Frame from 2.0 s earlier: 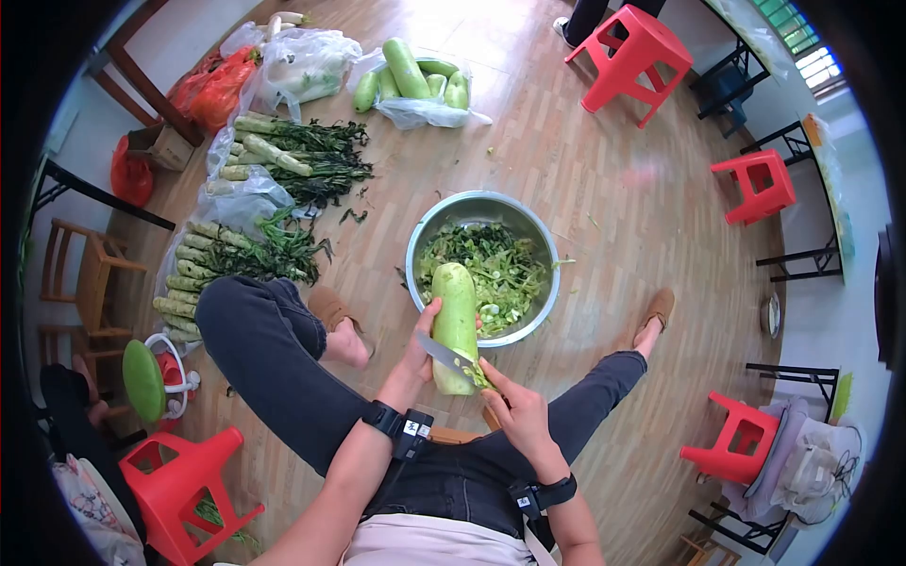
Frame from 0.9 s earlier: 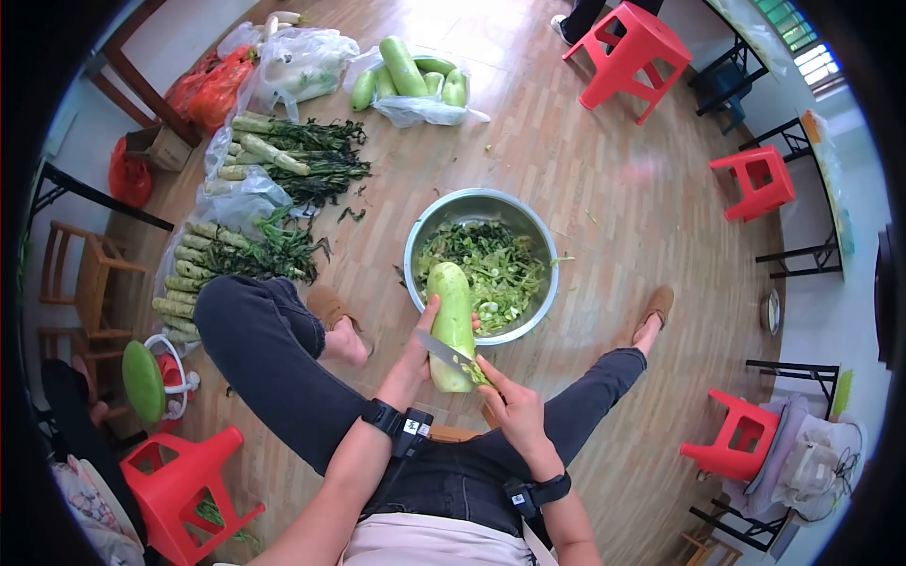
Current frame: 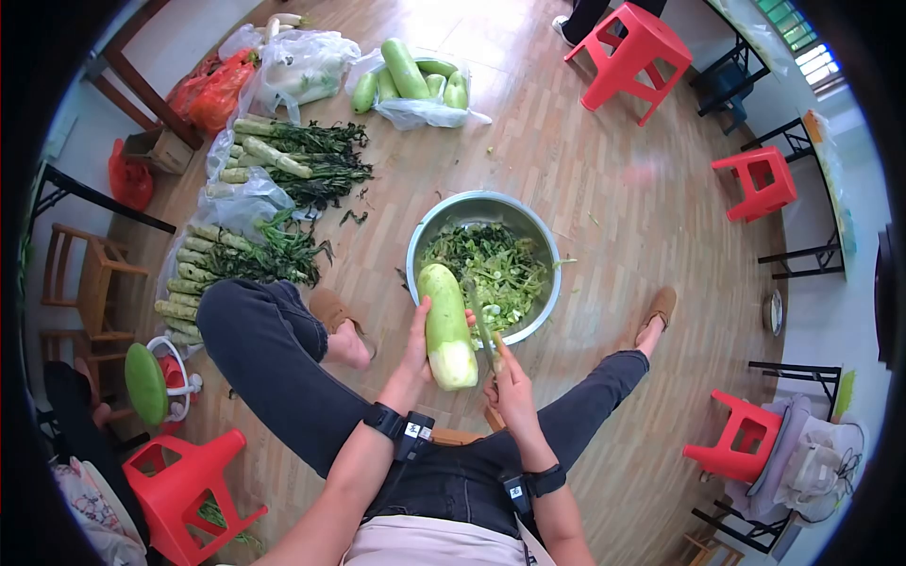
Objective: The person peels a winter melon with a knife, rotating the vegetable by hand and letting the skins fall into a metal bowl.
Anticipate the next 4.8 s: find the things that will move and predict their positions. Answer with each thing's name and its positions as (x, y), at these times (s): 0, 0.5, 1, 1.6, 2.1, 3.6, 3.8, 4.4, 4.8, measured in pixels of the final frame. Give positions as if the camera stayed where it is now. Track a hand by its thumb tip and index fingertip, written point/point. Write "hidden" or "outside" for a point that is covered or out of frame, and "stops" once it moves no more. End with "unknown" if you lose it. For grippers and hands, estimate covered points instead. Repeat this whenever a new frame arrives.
kitchen knife: (483, 334) (454, 352) (469, 329) (451, 365) (449, 355) (474, 344) (454, 362) (472, 336) (463, 363)
right hand: (494, 366)/(487, 353) (477, 384)/(479, 355) (483, 358)/(475, 342) (477, 393)/(480, 360) (473, 386)/(477, 355) (487, 371)/(483, 350) (479, 394)/(479, 366) (488, 365)/(491, 338) (485, 395)/(488, 366)

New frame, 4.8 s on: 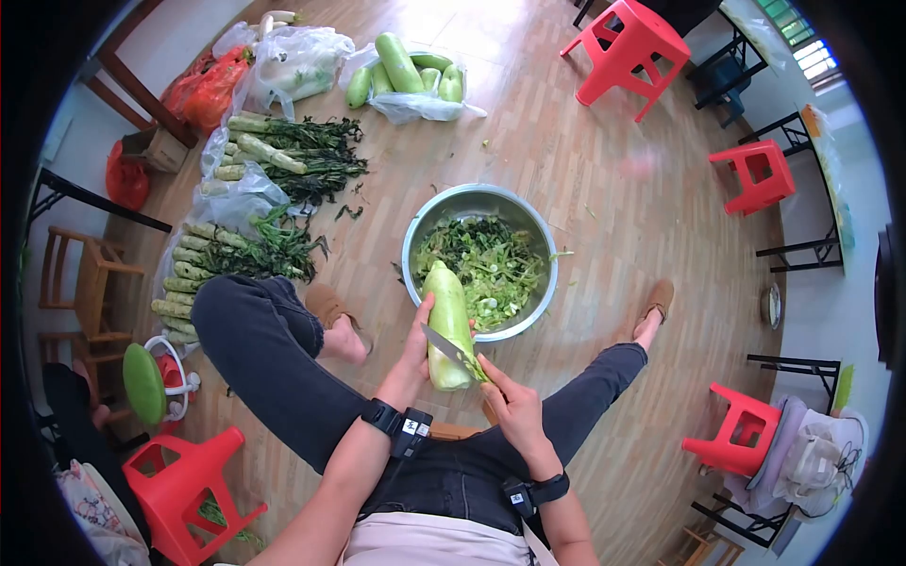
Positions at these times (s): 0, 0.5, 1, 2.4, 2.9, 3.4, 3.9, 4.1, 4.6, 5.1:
kitchen knife: (459, 357) (457, 333) (456, 354) (452, 351) (459, 342) (456, 348) (470, 333) (457, 350) (447, 350) (467, 313)
right hand: (481, 389)/(484, 359) (475, 365)/(479, 338) (478, 386)/(480, 358) (475, 384)/(481, 363) (483, 374)/(485, 357) (482, 378)/(484, 364) (484, 361)/(481, 342) (481, 383)/(480, 354) (470, 377)/(472, 349) (482, 347)/(484, 324)

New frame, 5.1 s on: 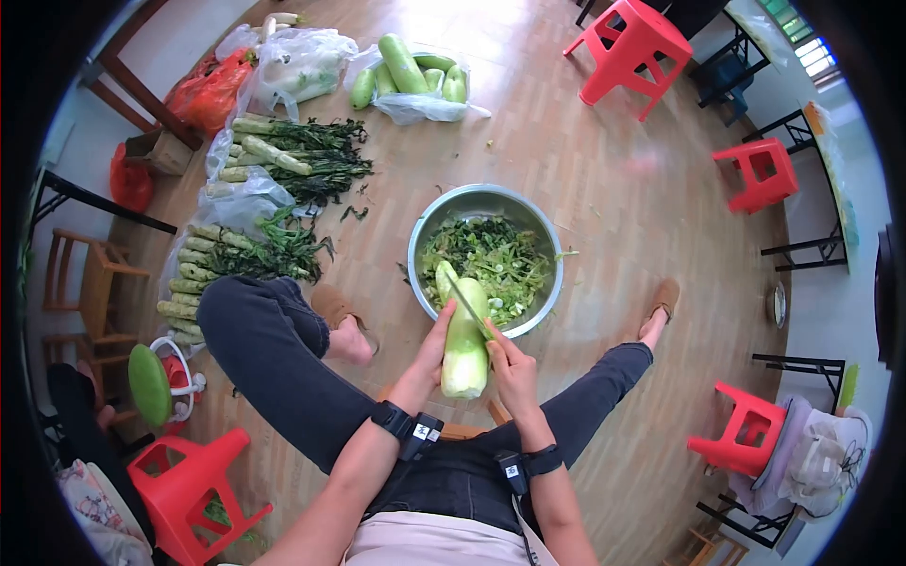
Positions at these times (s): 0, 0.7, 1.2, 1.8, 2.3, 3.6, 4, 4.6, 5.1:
kitchen knife: (473, 313) (457, 348) (457, 333) (455, 349) (455, 354) (466, 329) (458, 354) (457, 336) (475, 350)
left hand: (448, 300)/(480, 311) (448, 300)/(471, 312) (439, 297)/(461, 307) (443, 296)/(469, 307) (445, 300)/(471, 313) (450, 310)/(474, 322) (446, 305)/(470, 316) (439, 305)/(463, 313) (447, 298)/(474, 308)
right hand: (488, 347)/(491, 324) (479, 377)/(480, 349) (473, 362)/(478, 340) (484, 376)/(482, 349) (484, 381)/(482, 352) (484, 357)/(487, 333) (481, 382)/(481, 356) (476, 363)/(478, 339) (489, 375)/(492, 348)

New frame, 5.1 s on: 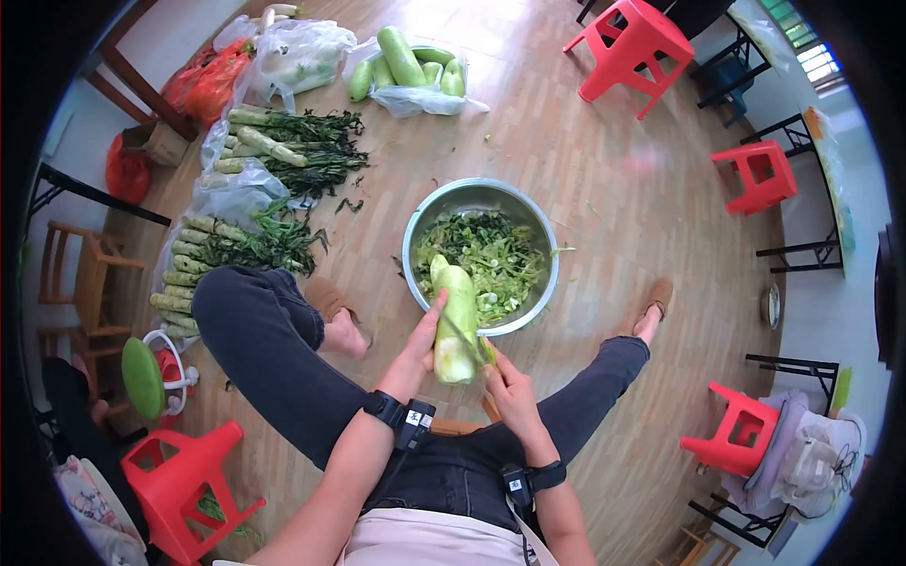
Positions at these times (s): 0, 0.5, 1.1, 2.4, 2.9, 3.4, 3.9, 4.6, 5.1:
kitchen knife: (470, 344) (450, 342) (464, 314) (446, 328) (486, 317) (440, 341) (445, 329) (443, 337) (445, 338)
right hand: (484, 370)/(487, 342) (477, 372)/(477, 343) (482, 344)/(485, 319) (466, 358)/(469, 331) (491, 336)/(477, 327) (466, 369)/(470, 337) (464, 358)/(470, 332) (472, 366)/(473, 336) (473, 366)/(472, 340)

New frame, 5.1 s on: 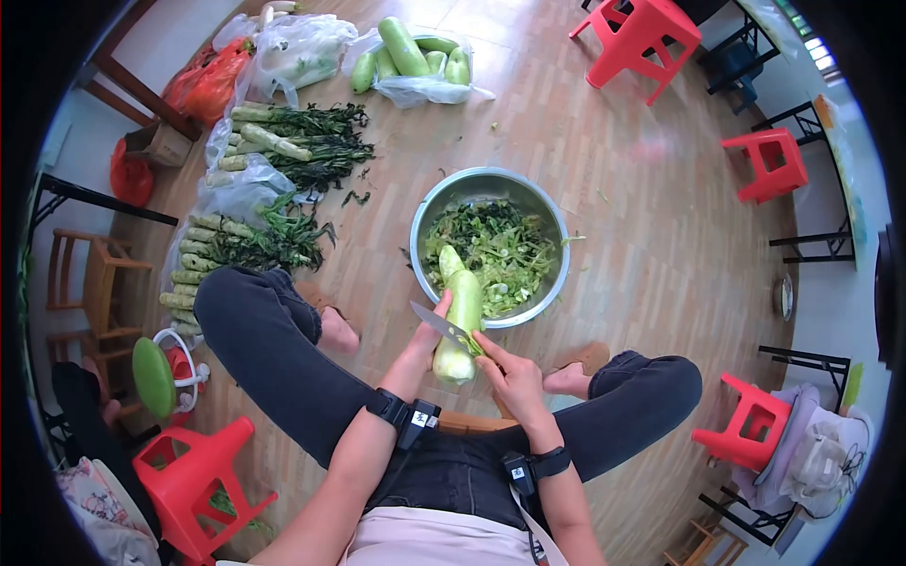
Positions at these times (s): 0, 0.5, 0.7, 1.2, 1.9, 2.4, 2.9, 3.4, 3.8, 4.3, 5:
kitchen knife: (452, 333) (458, 319) (506, 308) (461, 324) (466, 318) (477, 318) (469, 324) (497, 313) (464, 329) (472, 319) (460, 327)
left hand: (446, 291)/(471, 304) (449, 292)/(475, 304) (459, 292)/(487, 307) (447, 290)/(475, 304) (446, 289)/(474, 300) (442, 285)/(477, 298) (453, 290)/(482, 303) (466, 296)/(496, 308) (447, 285)/(475, 298) (459, 295)/(482, 306) (439, 283)/(475, 292)
right hand: (480, 362)/(479, 335) (485, 346)/(486, 321) (500, 336)/(498, 317) (484, 357)/(486, 331) (485, 347)/(489, 322) (496, 351)/(493, 329) (488, 356)/(495, 329) (503, 338)/(506, 319) (485, 362)/(489, 334) (489, 350)/(496, 324) (485, 360)/(489, 333)

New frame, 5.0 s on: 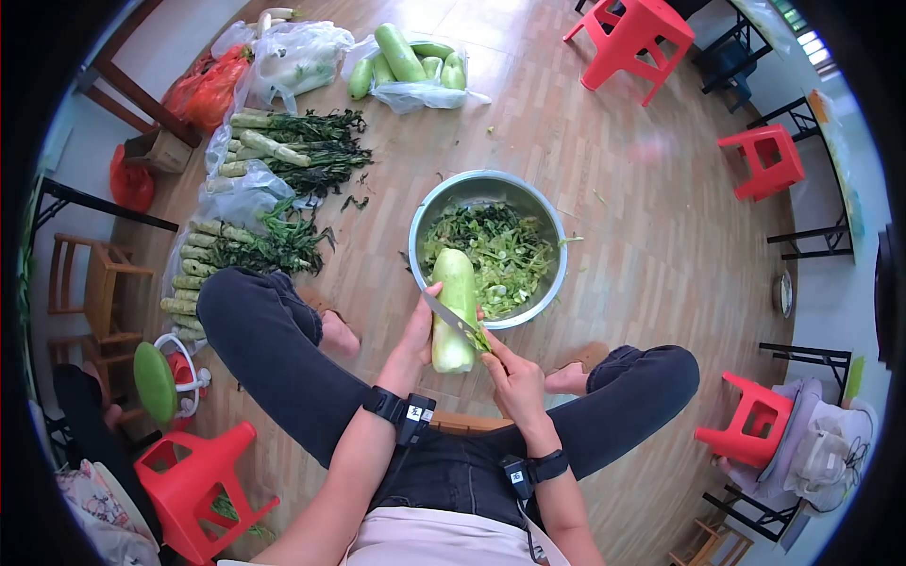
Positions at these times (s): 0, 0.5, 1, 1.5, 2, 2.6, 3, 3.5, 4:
pale green melon: (453, 310) (460, 316) (461, 319) (455, 313) (474, 331) (462, 321) (455, 314) (446, 309) (465, 322)
kitchen knife: (459, 325) (459, 326) (463, 318) (463, 330) (480, 310) (471, 329) stops
left hand: (437, 282)/(473, 292) (444, 285)/(478, 301) (448, 289)/(478, 299) (430, 281)/(473, 297) (454, 297)/(486, 308) (442, 286)/(482, 304) (430, 281)/(473, 297) (413, 275)/(460, 279) (449, 289)/(487, 304)
right hand: (484, 358)/(487, 331) (480, 357)/(486, 328) (482, 345)/(488, 322) (487, 363)/(487, 336) (498, 343)/(501, 318) (492, 360)/(493, 335) (489, 364)/(489, 340) (493, 363)/(493, 337) (488, 360)/(491, 333)

